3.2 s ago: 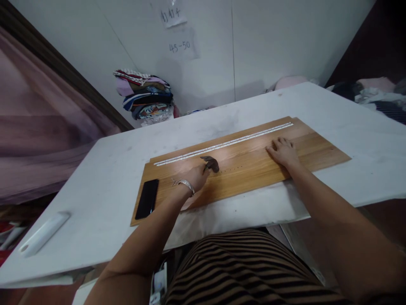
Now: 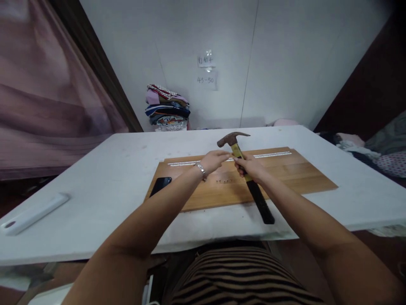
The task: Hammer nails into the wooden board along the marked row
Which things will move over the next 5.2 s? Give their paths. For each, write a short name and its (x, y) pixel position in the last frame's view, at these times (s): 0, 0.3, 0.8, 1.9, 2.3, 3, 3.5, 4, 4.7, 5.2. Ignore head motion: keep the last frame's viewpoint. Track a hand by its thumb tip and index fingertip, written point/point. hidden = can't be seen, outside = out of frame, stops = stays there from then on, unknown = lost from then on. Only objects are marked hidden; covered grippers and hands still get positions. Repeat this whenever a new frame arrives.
claw hammer with yellow and black handle: (244, 165) (250, 165) (245, 175) stops
left hand: (227, 156)/(228, 158) (186, 165)/(188, 172) (191, 175)/(191, 177) (194, 177)/(195, 182) (192, 176)/(192, 179) stops
right hand: (229, 157)/(235, 159) (240, 165)/(248, 168) (242, 177)/(245, 181) stops

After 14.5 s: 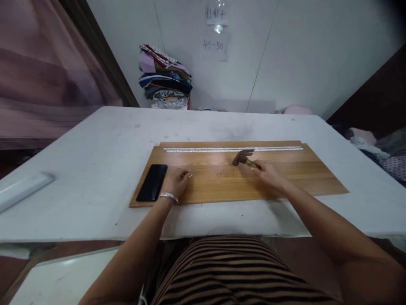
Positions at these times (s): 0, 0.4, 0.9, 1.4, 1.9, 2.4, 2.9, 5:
left hand: (188, 174)/(190, 175) (191, 180)/(193, 182) (186, 176)/(189, 177) (186, 173)/(189, 176) (192, 176)/(190, 179) (190, 178)/(190, 180) (194, 176)/(195, 178) (231, 171)/(232, 165)

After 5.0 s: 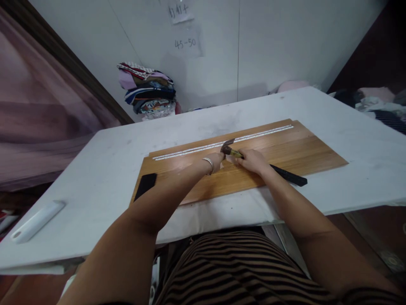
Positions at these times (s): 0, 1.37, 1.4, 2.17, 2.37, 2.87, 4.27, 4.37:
claw hammer with yellow and black handle: (239, 155) (239, 154) (239, 155) (242, 155) (245, 156) (243, 163) stops
left hand: (221, 166)/(223, 160) (222, 166)/(224, 162) (222, 166)/(224, 162) (199, 162)/(202, 161) unknown
right hand: (236, 159)/(239, 158) (237, 159)/(238, 158) (237, 159)/(238, 158) (238, 160)/(241, 161) (239, 162)/(241, 163) (239, 168)/(239, 169) stops

